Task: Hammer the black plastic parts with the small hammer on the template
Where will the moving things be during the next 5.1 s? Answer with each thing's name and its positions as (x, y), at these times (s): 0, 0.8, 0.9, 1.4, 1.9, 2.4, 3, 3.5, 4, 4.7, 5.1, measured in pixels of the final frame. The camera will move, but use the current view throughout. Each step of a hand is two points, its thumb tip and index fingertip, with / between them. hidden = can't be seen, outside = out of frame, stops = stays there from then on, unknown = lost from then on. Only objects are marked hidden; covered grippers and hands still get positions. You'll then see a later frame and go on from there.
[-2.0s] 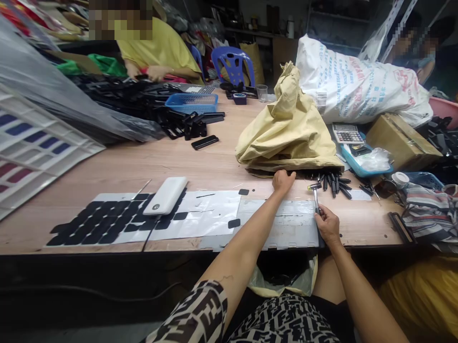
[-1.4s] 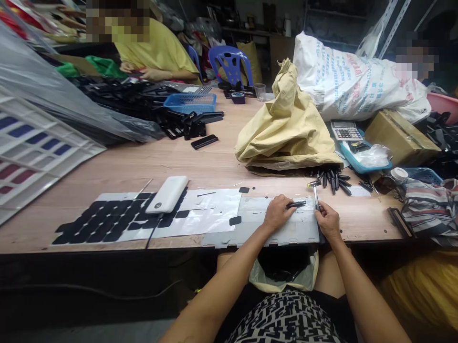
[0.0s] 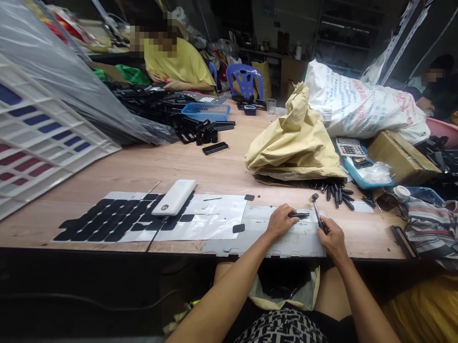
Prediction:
small hammer: (320, 221) (323, 218) (324, 218) (324, 217) (326, 218) (325, 218) (322, 224) (316, 236) (319, 227) (327, 218) (327, 218)
black plastic part: (299, 215) (291, 279) hidden hidden hidden hidden hidden hidden hidden hidden hidden
left hand: (297, 218)/(297, 216) (285, 282)/(288, 279) (285, 283)/(288, 278) (302, 212)/(303, 210) (311, 186)/(308, 186) (296, 215)/(296, 211) (296, 216)/(298, 213) (295, 216)/(298, 212) (295, 215)/(298, 212) (294, 256)/(295, 253) (300, 256)/(300, 249)
right hand: (320, 230)/(317, 219) (323, 224)/(322, 215) (323, 224)/(322, 215) (322, 223)/(321, 214) (324, 222)/(323, 214) (324, 222)/(322, 214) (321, 230)/(320, 219) (316, 241)/(312, 229) (318, 233)/(315, 222) (326, 223)/(325, 214) (326, 223)/(325, 214)

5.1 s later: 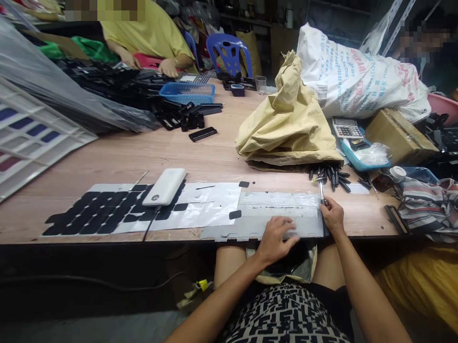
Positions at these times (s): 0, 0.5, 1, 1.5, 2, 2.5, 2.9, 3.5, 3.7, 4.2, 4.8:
small hammer: (323, 200) (323, 200) (322, 202) (311, 218) (315, 208) (323, 203) (322, 204) (333, 203) (332, 204) (329, 205) (312, 218)
black plastic part: hidden hidden (296, 196) (292, 197) (296, 196) (301, 219) hidden hidden hidden hidden hidden
left hand: (297, 237)/(297, 230) (310, 178)/(308, 178) (293, 201)/(295, 197) (293, 200)/(295, 196) (294, 201)/(294, 196) (298, 225)/(297, 220) (296, 250)/(298, 241) (322, 168)/(315, 170) (317, 170)/(313, 170) (295, 201)/(295, 197) (295, 201)/(296, 197)
right hand: (322, 205)/(321, 197) (322, 204)/(321, 197) (320, 207)/(320, 198) (311, 223)/(308, 212) (314, 215)/(312, 205) (320, 208)/(321, 199) (321, 209)/(322, 199) (330, 207)/(332, 199) (329, 207)/(331, 199) (326, 207)/(328, 199) (314, 223)/(310, 212)

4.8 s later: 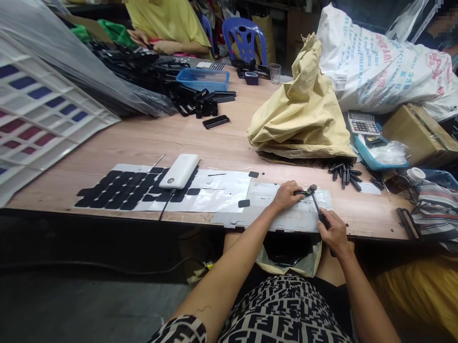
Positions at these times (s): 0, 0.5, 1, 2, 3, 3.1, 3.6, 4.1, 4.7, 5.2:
small hammer: (321, 215) (318, 213) (330, 205) (339, 205) (328, 211) (324, 214) (316, 217) (332, 207) (334, 207) (341, 206)
black plastic part: (301, 191) (300, 192) (302, 205) hidden hidden hidden hidden hidden hidden hidden
left hand: (304, 196)/(304, 193) (303, 195)/(304, 192) (304, 209)/(304, 205) (340, 171)/(338, 169) (305, 197)/(305, 193) (305, 197)/(305, 193) (305, 196)/(305, 192) (305, 199)/(304, 195) (301, 243)/(303, 234) (340, 175)/(335, 177)
right hand: (322, 220)/(319, 209) (318, 218)/(315, 207) (328, 209)/(328, 199) (337, 207)/(339, 200) (327, 216)/(326, 204) (324, 219)/(322, 206) (317, 222)/(314, 209) (329, 212)/(330, 201) (331, 211)/(334, 201) (337, 210)/(341, 202)

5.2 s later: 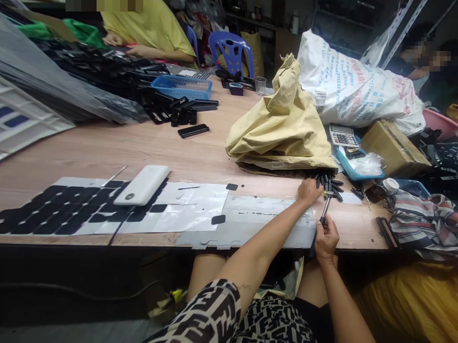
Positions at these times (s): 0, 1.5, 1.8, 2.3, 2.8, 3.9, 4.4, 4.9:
small hammer: (323, 217) (299, 227) (297, 227) (305, 219) (311, 217) (325, 218) (323, 217) (309, 221)
left hand: (322, 185)/(317, 187) (283, 205)/(284, 202) (284, 206)/(285, 201) (284, 205)/(284, 201) (283, 204)/(286, 202) (330, 192)/(324, 192) (290, 206)/(290, 203) (287, 209)/(286, 205)
right hand: (319, 222)/(324, 213) (299, 233)/(297, 219) (296, 233)/(294, 219) (303, 224)/(303, 212) (308, 222)/(310, 211) (322, 221)/(327, 214) (319, 220)/(323, 212) (307, 227)/(308, 215)

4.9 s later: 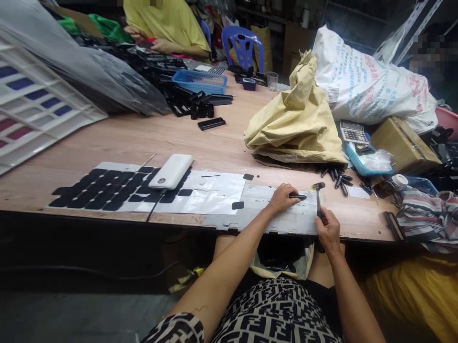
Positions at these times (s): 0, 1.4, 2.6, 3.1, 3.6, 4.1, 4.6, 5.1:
small hammer: (319, 211) (326, 210) (334, 210) (325, 211) (311, 218) (313, 213) (321, 210) (324, 210)
black plastic part: (298, 196) (295, 219) hidden hidden hidden hidden hidden hidden
black plastic part: hidden hidden (316, 189) (298, 197) (295, 196) (298, 196) (299, 213) hidden
left hand: (298, 200)/(297, 196) (295, 224)/(296, 218) (313, 192)/(313, 191) (294, 199)/(296, 196) (295, 199)/(296, 195) (295, 199)/(296, 195) (296, 216)/(298, 211) (297, 228)/(298, 220)
right hand: (317, 215)/(318, 205) (323, 213)/(325, 204) (330, 213)/(335, 206) (323, 215)/(325, 205) (310, 223)/(309, 211) (312, 218)/(311, 207) (319, 213)/(321, 204) (321, 213)/(324, 204)

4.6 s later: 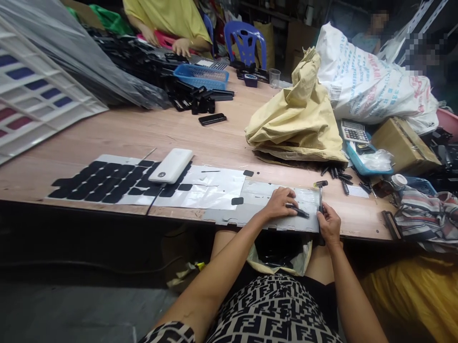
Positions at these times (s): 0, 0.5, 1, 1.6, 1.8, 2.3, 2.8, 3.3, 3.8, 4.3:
small hammer: (321, 208) (324, 208) (327, 207) (326, 206) (323, 207) (312, 215) (309, 213) (321, 207) stops
left hand: (296, 214)/(298, 209) (296, 225)/(297, 218) (329, 172)/(323, 174) (295, 196)/(295, 193) (295, 197)/(296, 194) (295, 196)/(296, 192) (295, 196)/(297, 193) (297, 201)/(294, 203) (292, 217)/(291, 214) (280, 162)/(278, 162)
right hand: (319, 211)/(320, 202) (321, 211)/(324, 202) (324, 210)/(327, 202) (324, 210)/(326, 202) (322, 210)/(323, 202) (311, 221)/(311, 209) (309, 217)/(308, 206) (320, 211)/(322, 202) stops

